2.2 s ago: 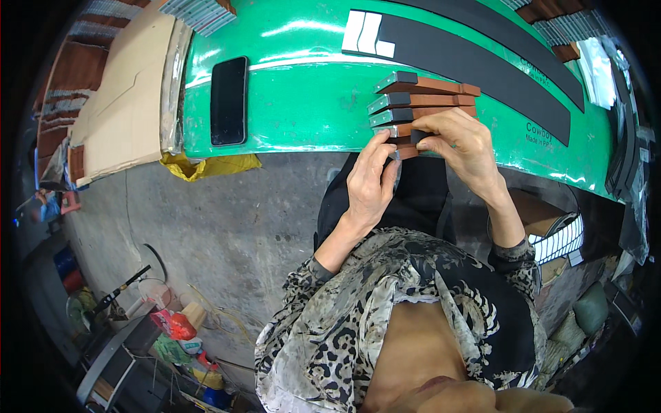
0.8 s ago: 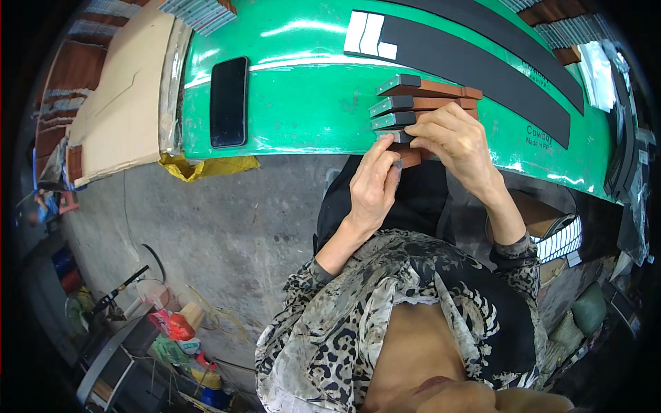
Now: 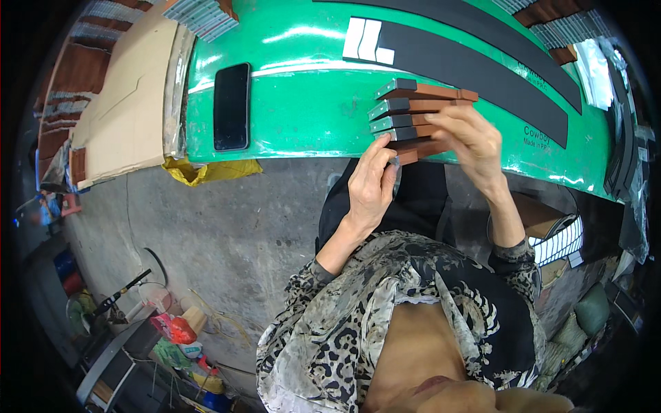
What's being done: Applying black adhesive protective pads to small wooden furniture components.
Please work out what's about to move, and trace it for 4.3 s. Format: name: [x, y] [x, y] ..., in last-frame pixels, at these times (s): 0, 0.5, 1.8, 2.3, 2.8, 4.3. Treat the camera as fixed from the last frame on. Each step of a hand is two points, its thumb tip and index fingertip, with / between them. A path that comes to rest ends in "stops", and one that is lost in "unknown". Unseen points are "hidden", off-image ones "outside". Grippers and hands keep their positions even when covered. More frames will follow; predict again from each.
small black adhesive pad: hidden [388, 46] [433, 168] [404, 155] [403, 154] [400, 140]
left hand: [394, 164]/[390, 153] [395, 164]/[393, 150] [391, 161]/[388, 149] [393, 160]/[389, 147] [392, 160]/[390, 148] [394, 163]/[368, 114]
right hand: [431, 136]/[429, 114] [391, 53]/[395, 40] [435, 178]/[431, 159] [415, 162]/[412, 147] [413, 161]/[410, 146] [489, 128]/[482, 113]

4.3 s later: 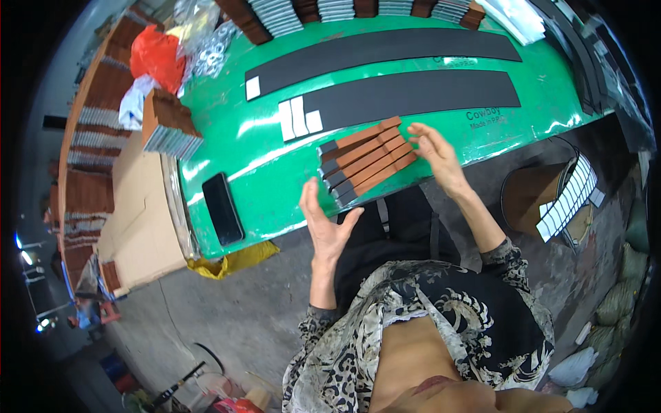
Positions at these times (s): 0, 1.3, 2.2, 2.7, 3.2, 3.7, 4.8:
small black adhesive pad: hidden hidden [255, 74] [279, 59] [396, 124] [386, 134] [382, 137]
left hand: [355, 209]/[310, 181] [265, 110]/[254, 96] [269, 102]/[260, 93] [257, 104]/[251, 97] [358, 177]/[358, 154] [401, 179]/[374, 146] [402, 185]/[376, 149]
right hand: [420, 137]/[411, 126] [283, 86]/[278, 83] [260, 73]/[261, 72] [276, 53]/[278, 60] [402, 127]/[394, 116] [394, 136]/[388, 125] [391, 138]/[385, 127]

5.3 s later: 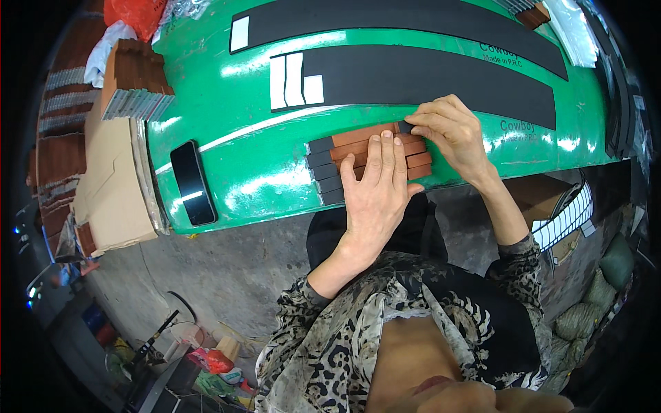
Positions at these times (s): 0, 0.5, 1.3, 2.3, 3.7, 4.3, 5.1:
small black adhesive pad: hidden hidden hidden hidden [314, 68] [324, 44] [418, 150]
right hand: [416, 131]/[412, 117] [415, 131]/[411, 119] [415, 130]/[413, 119] [416, 131]/[414, 118] [323, 73]/[322, 62] [327, 43]/[328, 42] [423, 151]/[418, 136]

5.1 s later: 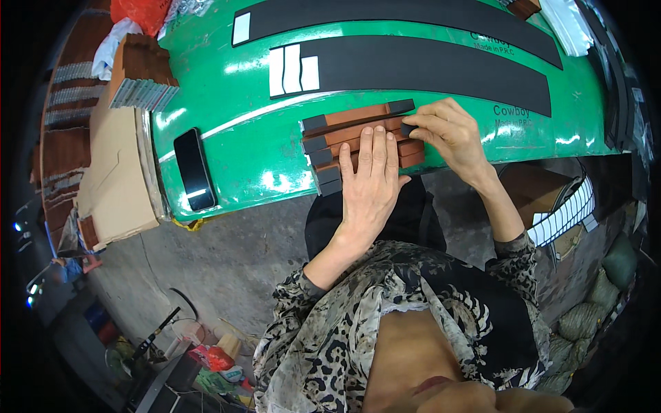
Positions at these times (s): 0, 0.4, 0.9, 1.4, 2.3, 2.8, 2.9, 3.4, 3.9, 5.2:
small black adhesive pad: [408, 129] [399, 125] [425, 114] [435, 79] [418, 88] [312, 63] stops
small black adhesive pad: hidden hidden hidden hidden hidden hidden hidden hidden [265, 16] [447, 60]
left hand: [401, 183]/[389, 137] [401, 186]/[389, 139] [401, 182]/[388, 136] [406, 173]/[400, 127] [414, 193]/[423, 160] [367, 228]/[374, 219] [353, 216]/[358, 211] [284, 171]/[279, 161] [265, 57]/[250, 39] [212, 59]/[199, 45]
right hand: [415, 133]/[409, 118] [407, 131]/[402, 117] [438, 115]/[412, 107] [446, 80]/[423, 71] [430, 85]/[409, 75] [322, 65]/[322, 54] [319, 67]/[320, 57] [349, 11]/[350, 13] [270, 18]/[271, 14] [446, 54]/[434, 52]

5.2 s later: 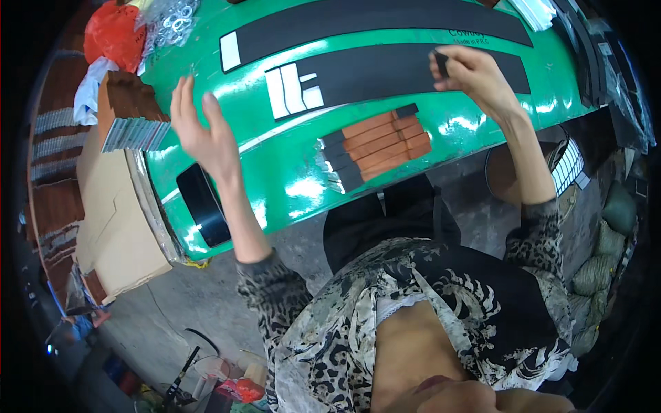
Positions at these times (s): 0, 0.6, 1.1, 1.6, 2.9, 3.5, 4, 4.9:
brown wooden piece with metal end: [368, 124] [368, 124] [368, 124] [368, 124] [368, 124] [361, 121] [350, 109] [350, 109]
small black adhesive pad: [441, 64] [420, 134] [411, 132] [405, 132] [402, 132] [402, 131] [403, 127] [408, 126]
left hand: [210, 89]/[192, 76] [410, 178]/[393, 144] [413, 184]/[397, 149] [414, 187]/[398, 151] unknown
right hand: [440, 60]/[427, 58] [421, 140]/[422, 124] [416, 137]/[418, 122] [414, 137]/[414, 124] [413, 134]/[412, 123] [412, 133]/[410, 121] [418, 125]/[411, 116] [278, 44]/[274, 44]

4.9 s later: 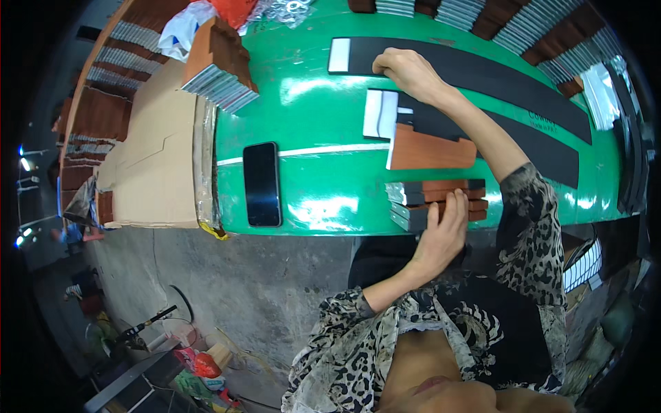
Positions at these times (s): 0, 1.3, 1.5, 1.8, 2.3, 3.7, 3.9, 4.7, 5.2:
small black adhesive pad: hidden [353, 59] [352, 61] [361, 61] [383, 55] [468, 199] stops
left hand: [457, 225]/[459, 198] [461, 229]/[462, 201] [461, 230]/[461, 201] [462, 227]/[461, 199] [459, 229]/[461, 201] [443, 232]/[453, 206] [443, 232]/[453, 206] unknown
right hand: [382, 71]/[377, 69] [364, 56]/[351, 54] [364, 71]/[347, 64] [360, 74]/[356, 60] [376, 53]/[391, 36] [474, 205]/[474, 194] stops

